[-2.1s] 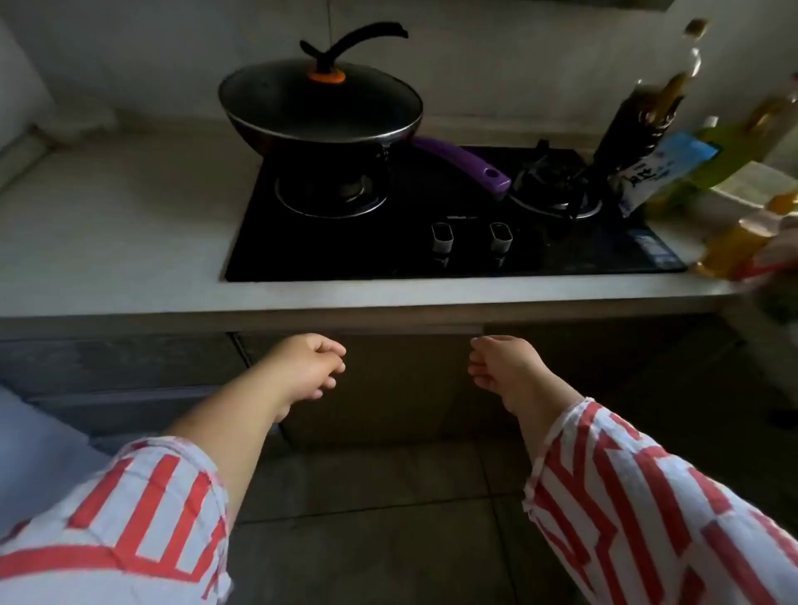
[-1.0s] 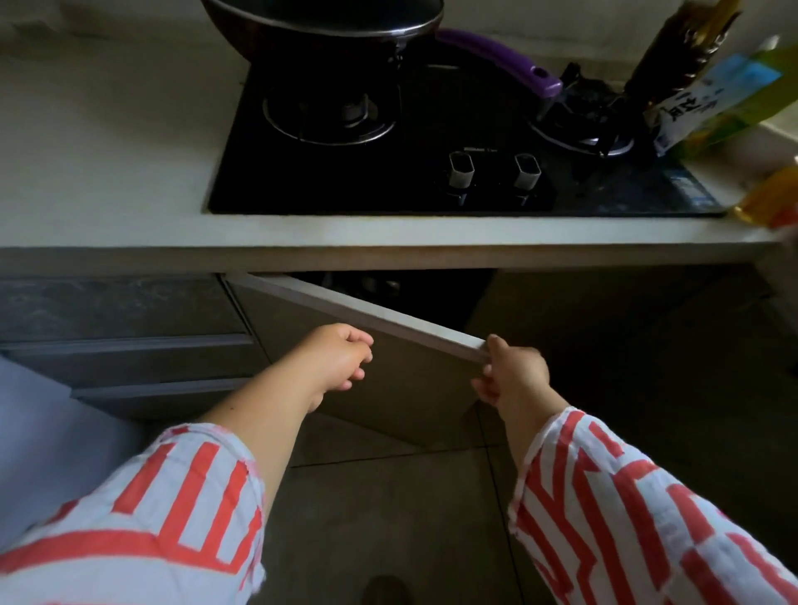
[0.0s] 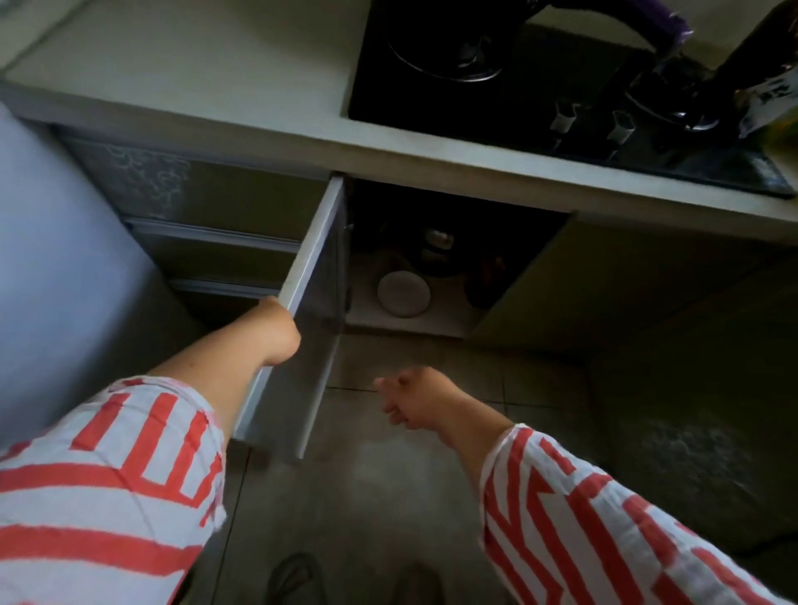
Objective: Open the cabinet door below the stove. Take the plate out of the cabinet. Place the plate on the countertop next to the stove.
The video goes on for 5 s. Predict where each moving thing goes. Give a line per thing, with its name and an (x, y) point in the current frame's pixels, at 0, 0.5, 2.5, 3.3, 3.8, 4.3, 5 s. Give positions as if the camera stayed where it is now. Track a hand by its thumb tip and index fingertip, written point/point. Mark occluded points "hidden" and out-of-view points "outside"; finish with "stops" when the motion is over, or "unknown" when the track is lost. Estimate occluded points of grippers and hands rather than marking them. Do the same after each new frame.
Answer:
olive cabinet door with silver edge: (303, 327) (311, 316) (261, 337) stops
white plate with dark rim: (404, 293) (404, 293) (403, 301) (420, 322) (431, 309) (426, 234) (282, 67)
left hand: (283, 333)/(266, 308) (338, 260)/(308, 222) (373, 316)/(365, 313) (387, 326)/(387, 316) (387, 308)/(396, 296) (364, 238)/(361, 227) (213, 68)/(224, 51)
right hand: (371, 381)/(376, 404) (428, 315)/(431, 325) (419, 320)/(418, 322) (456, 336)/(454, 338) (480, 332)/(471, 324) (501, 242)/(482, 242) (344, 90)/(341, 95)

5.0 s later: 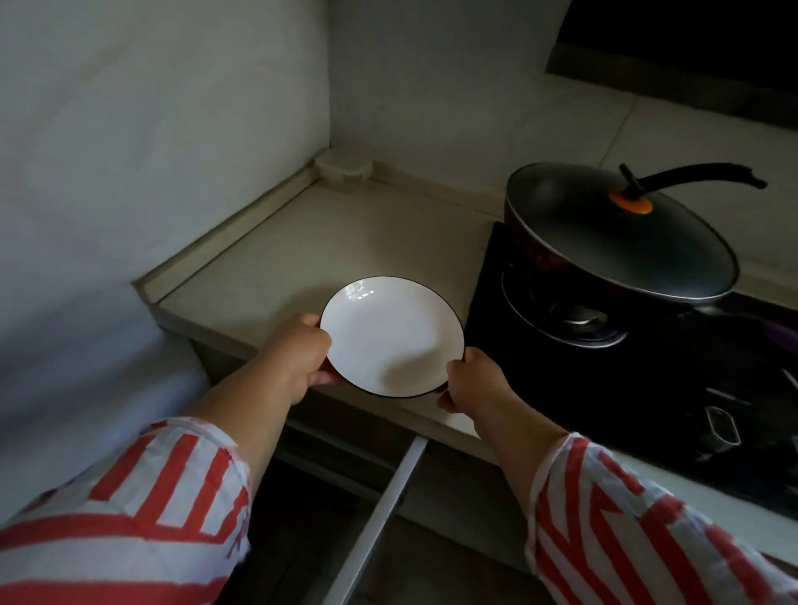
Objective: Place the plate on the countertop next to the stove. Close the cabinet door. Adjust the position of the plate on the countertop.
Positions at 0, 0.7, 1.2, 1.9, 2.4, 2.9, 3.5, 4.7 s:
olive cabinet door with silver edge: (378, 524) (378, 524) (378, 524) outside outside (555, 559) (554, 546) (436, 468)
white plate with dark rim: (391, 337) (383, 315) stops
left hand: (325, 340)/(341, 320) (320, 319)/(313, 303) (335, 554)/(328, 532) outside outside (626, 539)/(598, 515) (609, 532)/(598, 508) (325, 288)/(337, 294)
right hand: (449, 367)/(446, 365) (444, 339)/(435, 347) (519, 513)/(501, 518) outside outside (683, 603)/(668, 591) (663, 597)/(658, 544) (436, 317)/(454, 333)

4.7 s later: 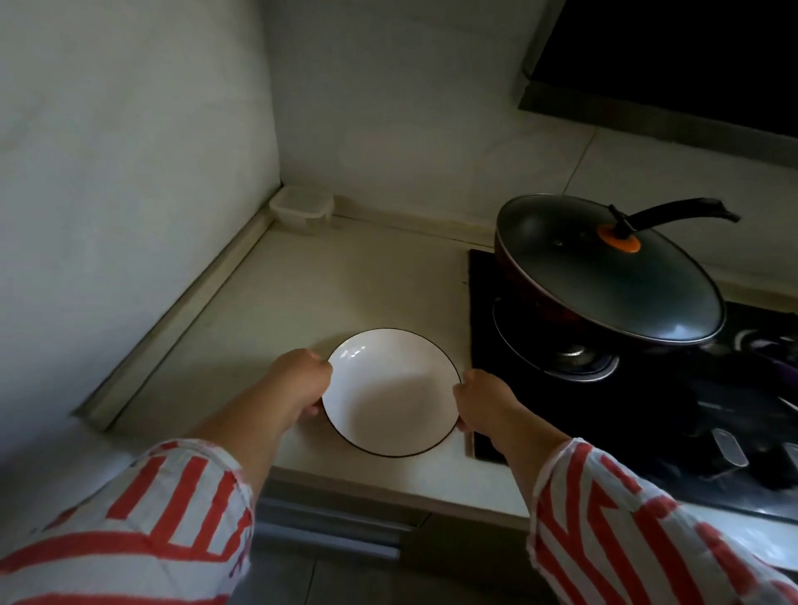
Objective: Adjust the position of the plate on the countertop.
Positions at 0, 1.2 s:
white plate with dark rim: (391, 392) (362, 302)
left hand: (321, 372)/(333, 371) (302, 303)/(315, 287)
right hand: (446, 382)/(463, 390) (407, 315)/(401, 307)

